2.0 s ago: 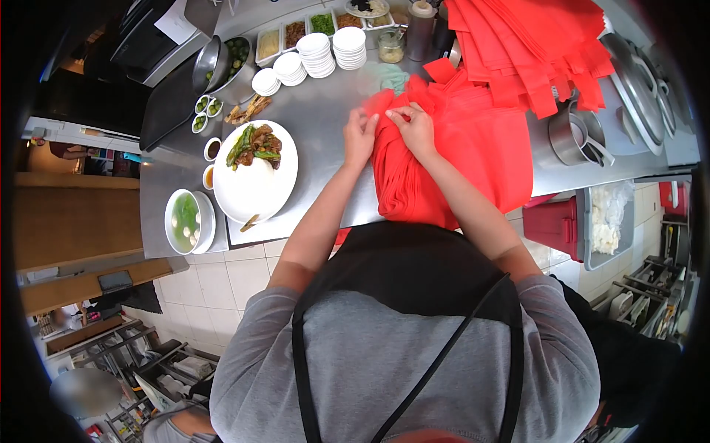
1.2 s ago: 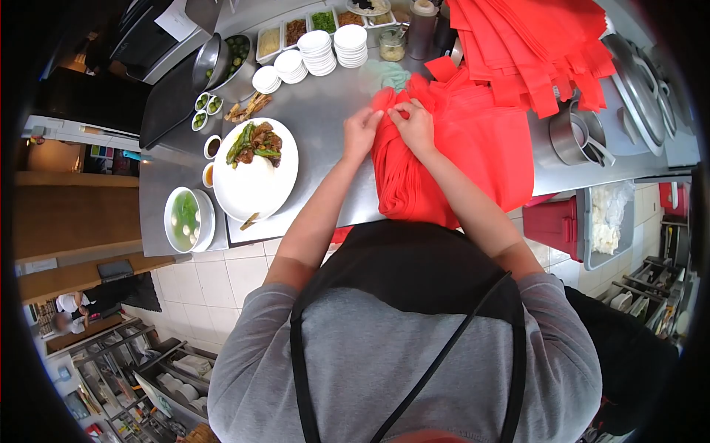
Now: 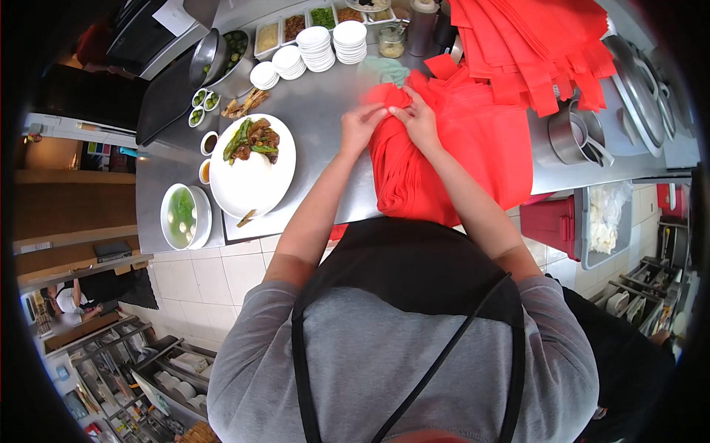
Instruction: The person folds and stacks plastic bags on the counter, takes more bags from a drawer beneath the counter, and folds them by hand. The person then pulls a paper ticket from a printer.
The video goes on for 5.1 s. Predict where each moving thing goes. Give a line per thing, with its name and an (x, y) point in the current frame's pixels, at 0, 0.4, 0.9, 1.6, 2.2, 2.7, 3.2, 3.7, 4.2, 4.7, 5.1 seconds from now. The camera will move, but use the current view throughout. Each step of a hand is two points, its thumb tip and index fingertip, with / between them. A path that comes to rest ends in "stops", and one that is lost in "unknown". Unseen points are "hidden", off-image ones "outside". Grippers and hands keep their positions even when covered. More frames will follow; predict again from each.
left hand: (380, 110)/(378, 100) (383, 114)/(381, 108) (385, 113)/(384, 109) (380, 108)/(382, 110) (361, 111)/(360, 110) (380, 106)/(373, 88) (388, 105)/(388, 97) (385, 103)/(385, 101) stops
right hand: (389, 109)/(403, 88) (390, 109)/(403, 88) (390, 108)/(404, 90) (390, 108)/(404, 89) (399, 109)/(408, 88) (403, 102)/(403, 90) (404, 101)/(405, 90) (403, 101)/(398, 96) (393, 100)/(399, 100) stops

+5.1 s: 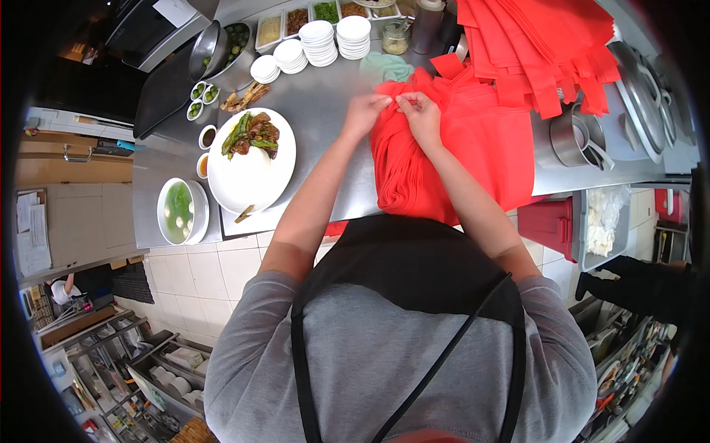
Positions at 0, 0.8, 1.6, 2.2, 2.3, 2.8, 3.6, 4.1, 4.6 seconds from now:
bunch of red bags: hidden hidden hidden hidden hidden hidden (367, 101) (325, 133) (306, 144)
stack of red bags: (451, 148) (451, 149) (451, 148) (451, 148) (450, 148) (451, 148) (455, 148) (436, 155) (429, 150)
left hand: (389, 101)/(390, 100) (369, 100)/(370, 99) (387, 108)/(389, 101) (388, 109)/(389, 105) (390, 107)/(389, 104) (369, 101)/(365, 91) (376, 118)/(380, 115) (308, 86)/(312, 84) (280, 92)/(279, 92)
right hand: (399, 98)/(401, 98) (404, 99)/(405, 98) (399, 103)/(414, 86) (397, 103)/(405, 94) (398, 102)/(405, 98) (409, 100)/(409, 97) (394, 152)/(380, 128) (395, 123)/(383, 122) (356, 164)/(347, 168)

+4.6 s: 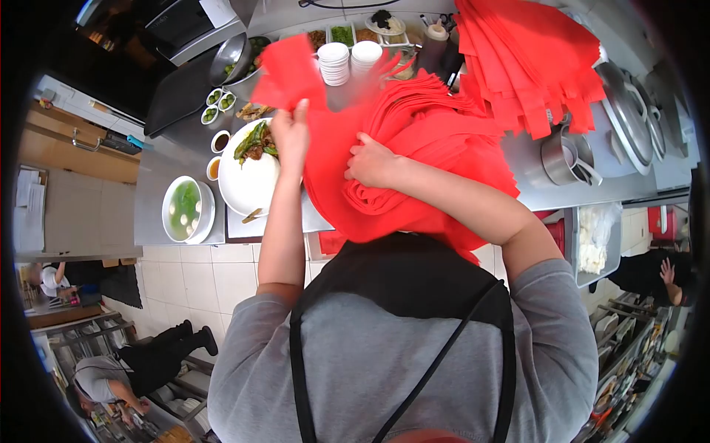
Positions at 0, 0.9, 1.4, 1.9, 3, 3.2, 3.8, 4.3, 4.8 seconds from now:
bunch of red bags: (322, 150) (409, 101) (412, 151) (406, 142) (396, 169) (340, 167) (332, 178) (331, 138) (372, 161)
single red bag: hidden hidden (503, 121) (496, 130) (559, 149) (545, 154) (507, 127) (531, 104) (633, 65)
stack of red bags: (430, 164) (477, 185) stops
left hand: (304, 100)/(302, 101) (451, 34)/(436, 10) (421, 45)/(429, 37) (399, 4)/(413, 9) (492, 85)/(495, 55) (393, 68)/(416, 30) (380, 48)/(386, 5) outside (448, 34)/(431, 21)
right hand: (364, 174)/(354, 177) (487, 25)/(492, 14) (524, 64)/(524, 59) (515, 63)/(496, 43) (602, 104)/(590, 78) (636, 118)/(630, 87) (623, 113)/(624, 85) (581, 54)/(570, 43) (622, 53)/(622, 44)

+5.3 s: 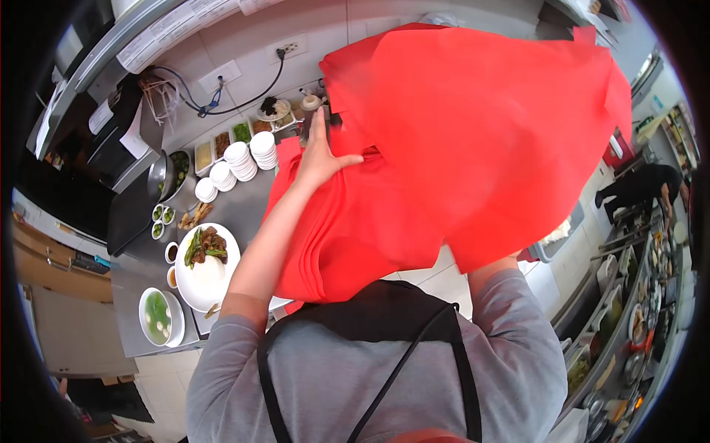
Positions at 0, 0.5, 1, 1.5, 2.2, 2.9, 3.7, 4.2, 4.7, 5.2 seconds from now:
bunch of red bags: (305, 238) (321, 233) (321, 233) (321, 233) (321, 233) (321, 233) (221, 199) (226, 160) (322, 172) (306, 137)
single red bag: (488, 138) (471, 68) (451, 105) (470, 82) (483, 131) (399, 81) (399, 81) hidden hidden hidden
left hand: (361, 152)/(326, 109) (386, 86)/(330, 39) (394, 115)/(396, 72) (433, 63)/(433, 60) (413, 112)/(417, 74) (323, 63)/(298, 47) (188, 198)/(195, 198) (126, 166)/(131, 155) (221, 158)/(214, 138) (191, 112)/(186, 95)
right hand: (511, 99)/(506, 84) (508, 62)/(497, 56) (487, 110)/(514, 104) (480, 76)/(512, 63) (552, 126)/(559, 96) (373, 164)/(361, 132) (261, 219)/(260, 212) (281, 123)/(276, 119) (388, 92)/(408, 51) (402, 67)/(398, 52)

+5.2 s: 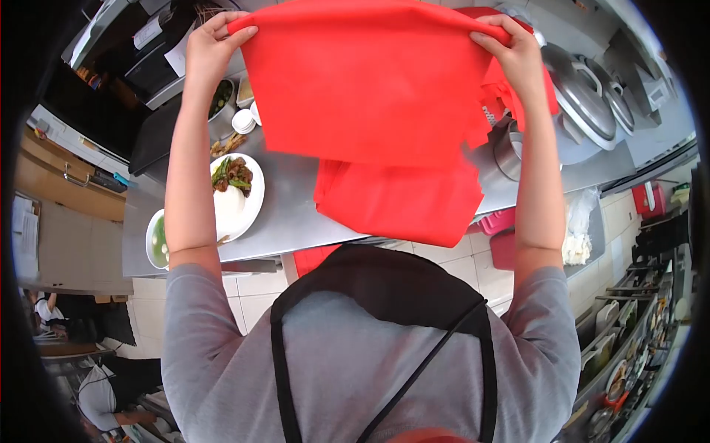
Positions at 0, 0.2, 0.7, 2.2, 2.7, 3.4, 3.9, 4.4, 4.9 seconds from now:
bunch of red bags: (364, 83) (354, 51) (358, 165) (345, 154) (348, 158) (349, 158) (347, 166) stops
left hand: (250, 31)/(247, 15) (215, 98)/(206, 88) (299, 174)/(296, 174) (318, 159)/(327, 143) (324, 160)/(330, 147) (323, 161)/(327, 142) (335, 170)/(324, 143) (357, 181)/(332, 136) (327, 159)/(316, 136)
right hand: (479, 38)/(477, 23) (501, 104)/(491, 81) (451, 187)/(447, 180) (337, 134)/(339, 122) (338, 128)/(345, 130) (334, 149)/(339, 139) (377, 128)/(367, 119) (359, 140)/(361, 136) (372, 140)/(370, 136)

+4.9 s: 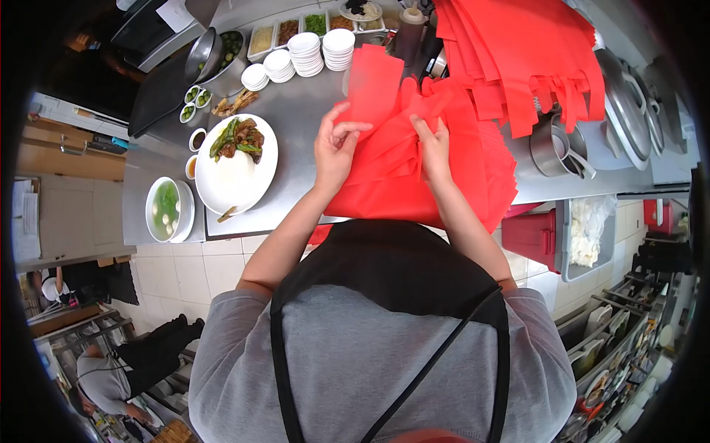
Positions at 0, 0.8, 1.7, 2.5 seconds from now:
bunch of red bags: (394, 166) (401, 150) (529, 113) (519, 18)
left hand: (358, 133)/(347, 105) (343, 210)/(352, 184) (469, 29)/(467, 5) outside
right hand: (414, 117)/(411, 111) (430, 229)/(424, 192) (639, 130)/(640, 112) (530, 35)/(536, 19)

